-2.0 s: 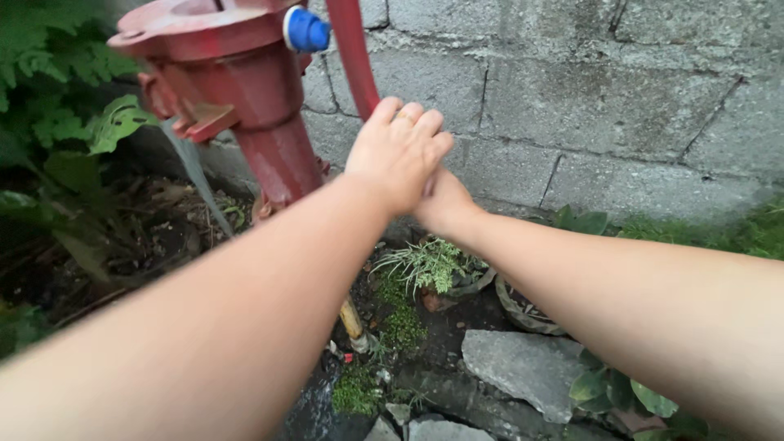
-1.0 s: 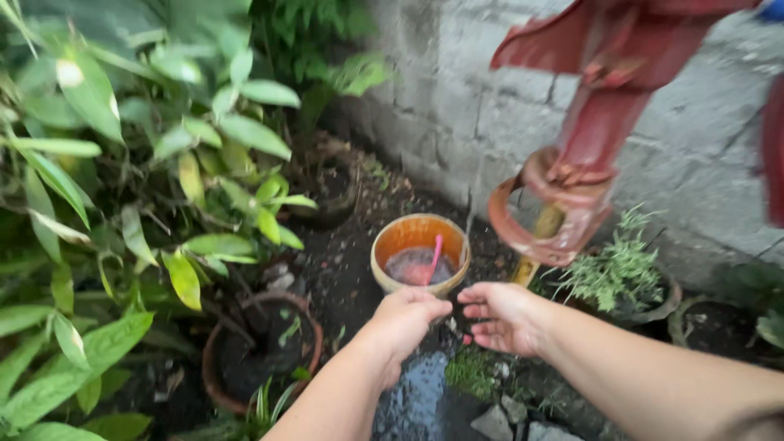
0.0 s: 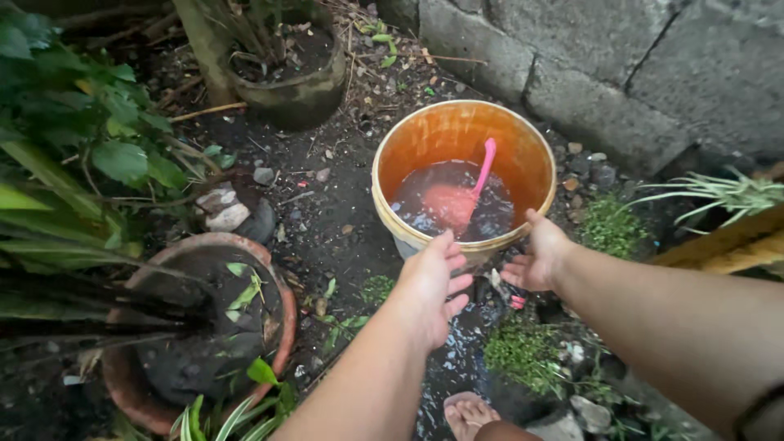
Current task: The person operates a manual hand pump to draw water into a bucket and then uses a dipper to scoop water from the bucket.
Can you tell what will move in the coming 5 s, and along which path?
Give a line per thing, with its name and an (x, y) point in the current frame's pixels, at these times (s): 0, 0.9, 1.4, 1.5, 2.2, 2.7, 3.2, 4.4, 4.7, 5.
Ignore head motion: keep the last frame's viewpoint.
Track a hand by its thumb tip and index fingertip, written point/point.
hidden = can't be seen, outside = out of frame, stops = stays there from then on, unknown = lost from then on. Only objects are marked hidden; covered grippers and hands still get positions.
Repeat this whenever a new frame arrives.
orange-stained plastic bucket: (464, 184) (448, 162) (452, 254) (441, 290) hidden hidden hidden hidden hidden hidden
red dipper with pink handle: (453, 203) (468, 198) (442, 258) (435, 291) hidden hidden hidden hidden hidden hidden
left hand: (447, 233)/(463, 248) (446, 169)/(471, 183) (295, 104)/(359, 129) (209, 126)/(308, 137) unknown
right hand: (530, 210)/(526, 250) (478, 117)/(481, 142) (420, 153)/(423, 176) (407, 174)/(402, 191) unknown

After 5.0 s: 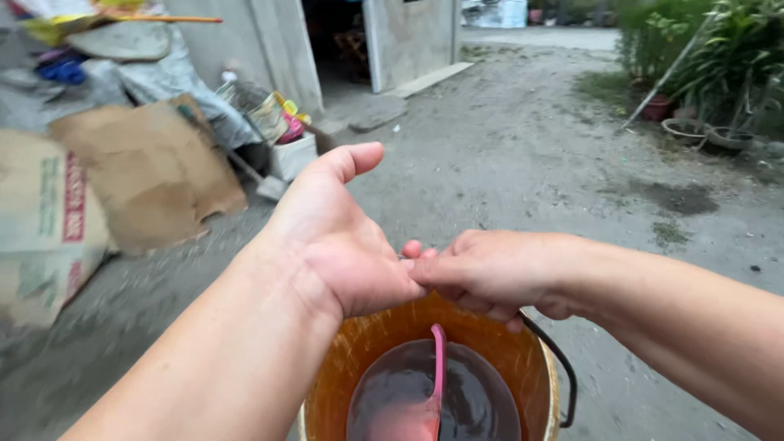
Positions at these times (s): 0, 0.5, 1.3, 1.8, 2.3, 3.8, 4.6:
orange-stained plastic bucket: (429, 380) (364, 203) (331, 131) (341, 118) (353, 112) (366, 134) (370, 138)
red dipper with pink handle: (410, 420) (364, 243) (340, 156) (343, 140) (349, 132) (370, 149) (367, 153)
left hand: (379, 149)/(402, 228) (325, 61)/(351, 120) (316, 43)/(324, 81) (324, 60)/(329, 86) (342, 66)/(346, 80) (359, 105)/(359, 107) (354, 108)/(354, 115)
right hand: (413, 267)/(466, 296) (338, 121)/(360, 135) (319, 75)/(327, 82) (324, 77)/(329, 84) (339, 77)/(346, 88) (363, 109)/(369, 118) (365, 117)/(365, 123)

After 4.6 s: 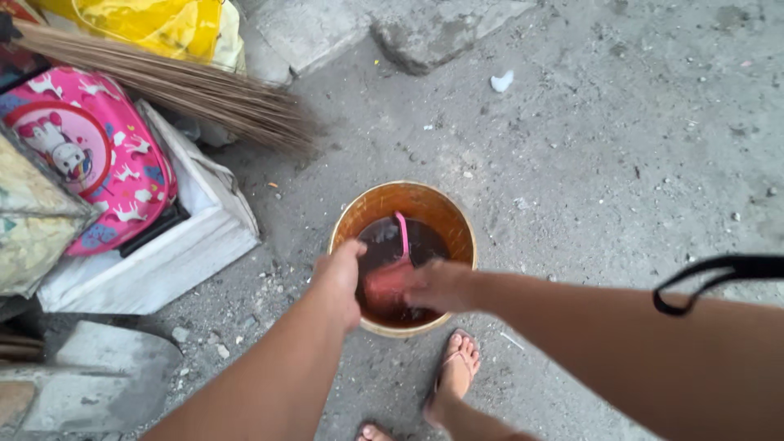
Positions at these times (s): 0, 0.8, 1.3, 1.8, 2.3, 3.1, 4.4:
red dipper with pink handle: (390, 281) (390, 281) (399, 271) (395, 252) (370, 262) (375, 204) (431, 136)
left hand: (362, 242)/(360, 251) (381, 251)/(379, 237) (374, 248)/(370, 237) (365, 234)/(349, 216) (296, 215)/(295, 208) (311, 178)/(306, 177) (364, 182)/(367, 171)
right hand: (407, 296)/(403, 290) (401, 269)/(393, 242) (426, 258)/(418, 250) (416, 257)/(426, 260) (393, 265)/(391, 267) (384, 164)/(385, 167) (434, 148)/(430, 147)

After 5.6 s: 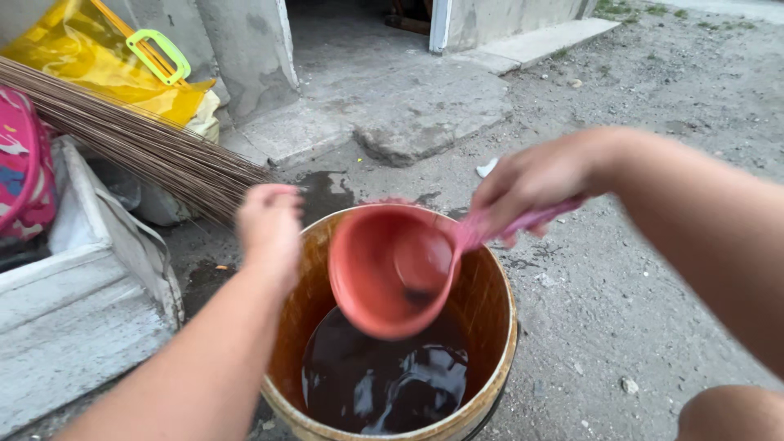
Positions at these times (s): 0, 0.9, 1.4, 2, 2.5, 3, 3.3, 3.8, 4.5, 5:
red dipper with pink handle: (396, 269) (385, 342) (439, 160) (630, 351) (577, 266) (543, 217) (650, 380) (673, 144) (371, 171) (403, 337)
left hand: (290, 190)/(295, 185) (311, 231)/(343, 234) (365, 106)/(395, 108) (507, 223)/(533, 233) (468, 210)/(489, 222) (453, 196)/(478, 207) (474, 202)/(498, 212) (472, 183)/(497, 193) (370, 230)/(390, 227) (366, 289)/(386, 299)
right hand: (472, 235)/(490, 248) (422, 336)/(441, 319) (519, 171)/(529, 187) (622, 297)/(598, 294) (541, 269)/(537, 273) (566, 177)/(566, 170) (577, 222)/(577, 217) (590, 198)/(595, 195) (451, 218)/(443, 219) (436, 314)/(448, 319)

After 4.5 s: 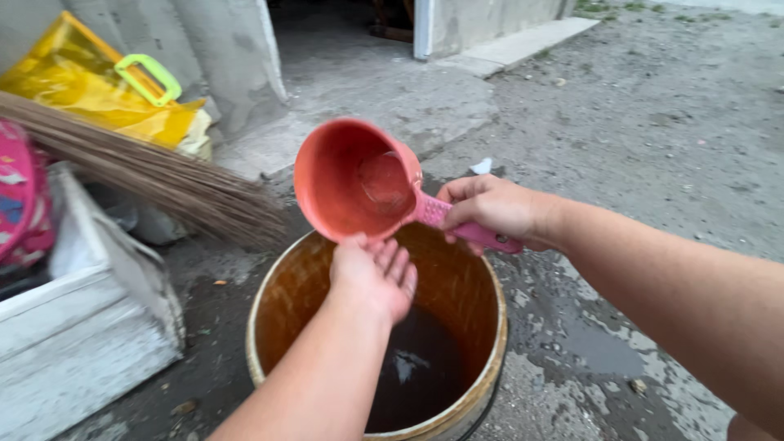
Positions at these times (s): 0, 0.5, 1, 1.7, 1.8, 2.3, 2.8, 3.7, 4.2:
red dipper with pink handle: (361, 180) (401, 339) (374, 343) (380, 157) (414, 112) (699, 220) outside (592, 267) (580, 280)
left hand: (364, 236)/(384, 233) (363, 294)/(383, 302) (319, 313)/(341, 311) (343, 192)/(366, 191) (377, 154)/(401, 151) (662, 233)/(684, 245) (686, 256)/(699, 277) (602, 250)/(624, 263) (614, 277)/(636, 282)
right hand: (440, 221)/(433, 222) (432, 314)/(445, 318) (404, 385)/(407, 368) (442, 204)/(453, 234) (488, 167)/(494, 207) outside outside (621, 269)/(625, 271) (656, 321)/(658, 310)

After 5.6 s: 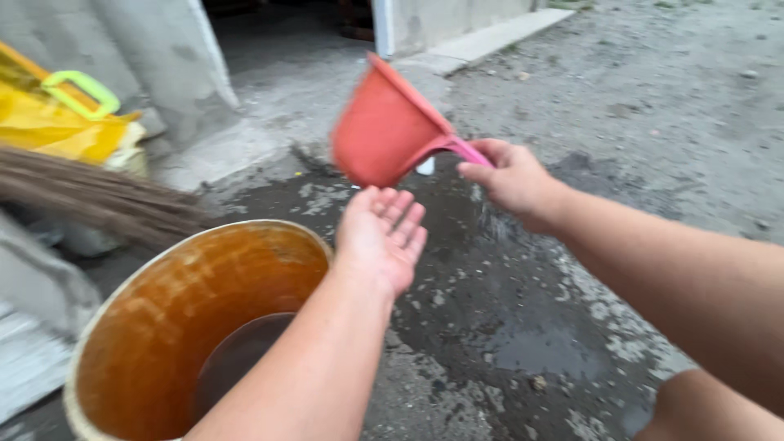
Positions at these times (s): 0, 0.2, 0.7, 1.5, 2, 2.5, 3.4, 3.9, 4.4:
red dipper with pink handle: (386, 126) (253, 182) (266, 366) (263, 359) (287, 181) (485, 306) (411, 234) (484, 305) (487, 168)
left hand: (372, 188)/(395, 187) (249, 210)/(271, 211) (202, 303)/(206, 308) (192, 313)/(194, 314) (341, 166)/(336, 165) (440, 255)/(437, 261) (391, 271)/(395, 279) (449, 263)/(448, 271) (416, 237)/(413, 237)
right hand: (461, 167)/(458, 154) (351, 198)/(345, 179) (285, 335)/(273, 329) (284, 322)/(264, 317) (397, 198)/(389, 164) (533, 310)/(535, 281) (446, 245)/(449, 225) (540, 307)/(531, 319) (543, 195)/(535, 211)

